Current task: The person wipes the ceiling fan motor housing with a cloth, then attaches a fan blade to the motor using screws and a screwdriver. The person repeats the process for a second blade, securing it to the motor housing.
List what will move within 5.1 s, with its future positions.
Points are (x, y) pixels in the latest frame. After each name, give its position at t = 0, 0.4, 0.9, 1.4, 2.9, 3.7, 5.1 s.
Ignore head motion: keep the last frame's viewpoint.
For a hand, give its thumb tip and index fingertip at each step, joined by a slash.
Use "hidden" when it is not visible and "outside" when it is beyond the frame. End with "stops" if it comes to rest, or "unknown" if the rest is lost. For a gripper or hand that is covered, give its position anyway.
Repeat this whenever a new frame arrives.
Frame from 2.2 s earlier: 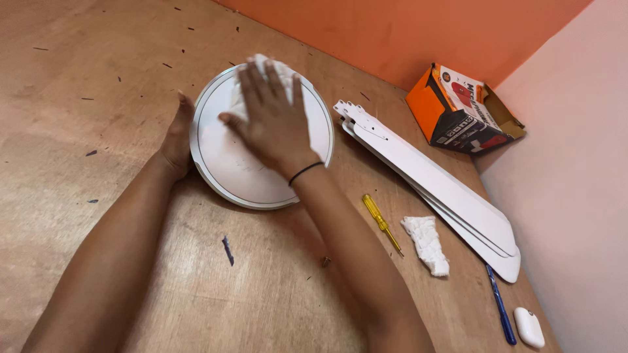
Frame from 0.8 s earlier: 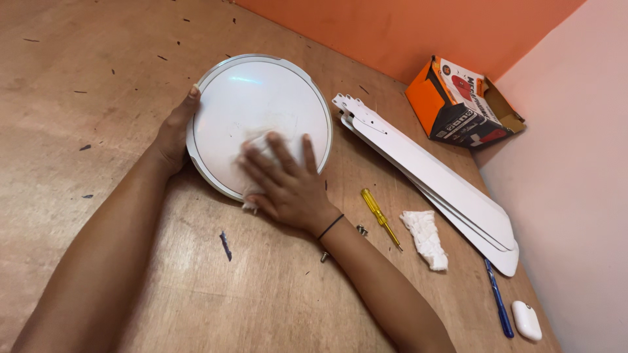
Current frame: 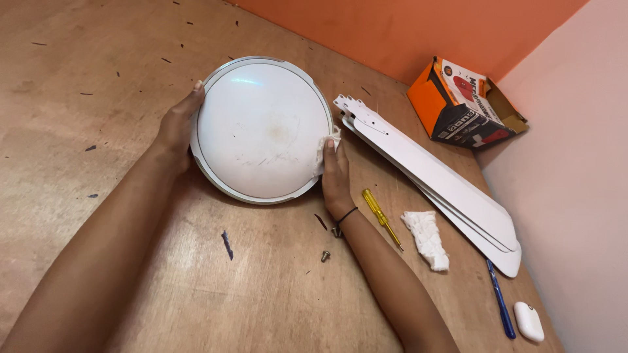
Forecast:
round white fan motor housing: (263, 130) (265, 131) (268, 119) (269, 118) (258, 180) stops
crumpled white wiping cloth: (327, 149) (327, 151) (338, 150) (345, 153) (336, 148) (345, 146) (333, 141)
left hand: (200, 83)/(224, 92) (202, 81)/(221, 92) (184, 81)/(213, 115) (169, 97)/(198, 111) (203, 118)/(247, 104) (134, 80)/(208, 77) (224, 116)/(233, 113)
right hand: (332, 140)/(324, 131) (331, 140)/(321, 130) (338, 139)/(325, 131) (351, 133)/(310, 127) (344, 139)/(314, 133) (356, 138)/(339, 133) (331, 139)/(323, 131)

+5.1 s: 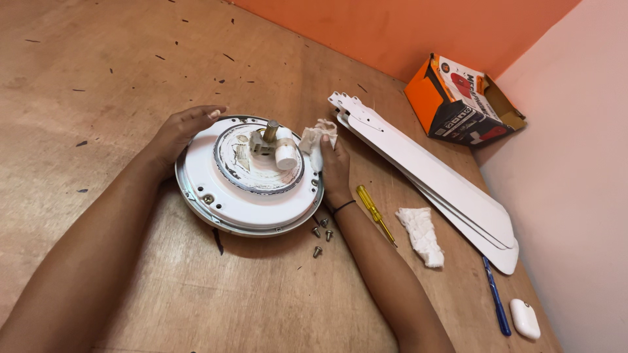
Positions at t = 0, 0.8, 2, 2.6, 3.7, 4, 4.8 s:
crumpled white wiping cloth: (318, 138) (337, 135) (403, 198) (401, 205) stops
white fan blade: (428, 169) (428, 169) (424, 165) (428, 168) (413, 171) (409, 174) (405, 176)
left hand: (215, 113)/(225, 110) (202, 103)/(217, 99) (221, 115)/(214, 111) (307, 206)/(317, 189) (284, 233)/(313, 220) (283, 233)/(314, 213) (294, 233)/(307, 215)
right hand: (325, 136)/(317, 129) (346, 135)/(342, 128) (385, 171)/(402, 154) (400, 172)/(398, 152) (406, 185)/(394, 171) (403, 188)/(390, 173) (401, 194)/(387, 177)

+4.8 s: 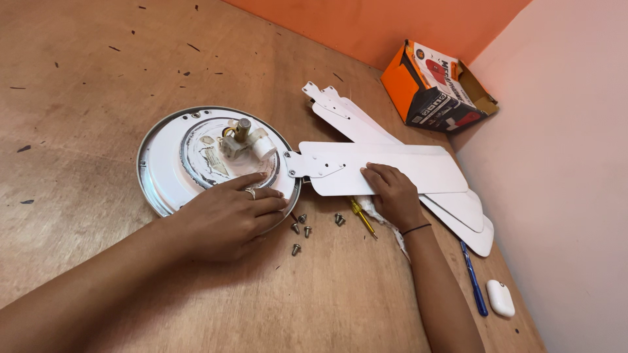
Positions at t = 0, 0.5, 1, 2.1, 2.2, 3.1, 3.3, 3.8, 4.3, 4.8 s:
small metal screw: (341, 222) (341, 222) (341, 222) (341, 222) (341, 222) (341, 222) (338, 225) (335, 232) (329, 241) (320, 245)
right hand: (378, 187)/(363, 170) (373, 185)/(363, 170) (374, 186)/(363, 171) (370, 185)/(362, 171) (370, 185)/(363, 171) (346, 217)/(354, 216) (342, 229)/(348, 223) (342, 235)/(343, 228) (336, 246)/(338, 238) (326, 252)/(324, 244)

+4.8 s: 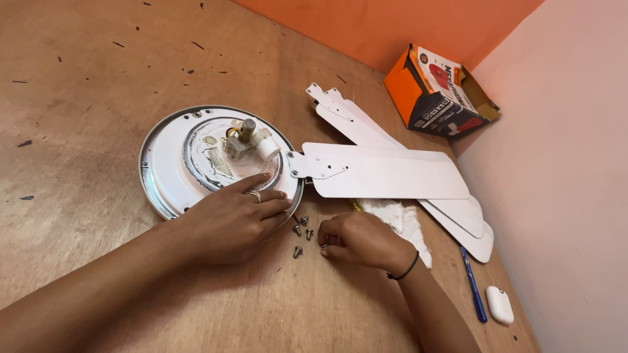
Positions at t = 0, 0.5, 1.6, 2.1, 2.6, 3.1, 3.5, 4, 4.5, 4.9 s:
small metal screw: (323, 246) (309, 174) (295, 173) (296, 174) (296, 174) (296, 175) (296, 174) (295, 174) hidden hidden
right hand: (327, 253)/(326, 244) (311, 174)/(310, 163) (299, 176)/(296, 168) (299, 176)/(297, 167) (294, 172)/(301, 166) (298, 176)/(300, 167) (295, 174)/(297, 165) (297, 175)/(299, 169) (295, 175)/(300, 171) (291, 174)/(300, 169)

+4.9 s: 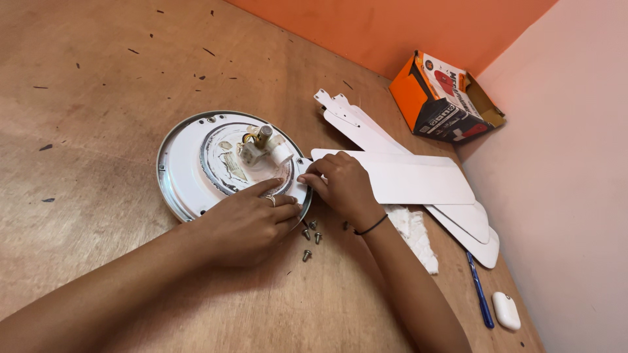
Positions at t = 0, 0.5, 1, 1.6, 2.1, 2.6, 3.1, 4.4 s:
small metal screw: (346, 225) (346, 225) (346, 225) (323, 188) (304, 159) (300, 160) (300, 160) hidden
right hand: (303, 178)/(311, 174) (307, 177)/(310, 171) (328, 174)/(314, 165) (342, 226)/(341, 218) (306, 163)/(305, 152) (304, 165)/(301, 155) (297, 162)/(308, 156) (301, 161)/(304, 157)

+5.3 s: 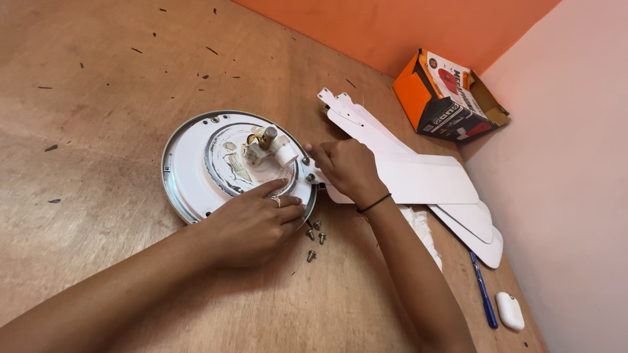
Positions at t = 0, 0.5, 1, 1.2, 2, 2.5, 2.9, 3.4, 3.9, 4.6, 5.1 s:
right hand: (307, 146)/(321, 165) (325, 148)/(323, 170) (317, 181)/(313, 172) (312, 179)/(313, 174) (312, 182)/(315, 178) (312, 182)/(313, 177) (314, 183)/(312, 177) (309, 178)/(313, 175) (306, 175)/(318, 176) (304, 178)/(315, 176) (314, 175)/(314, 170)

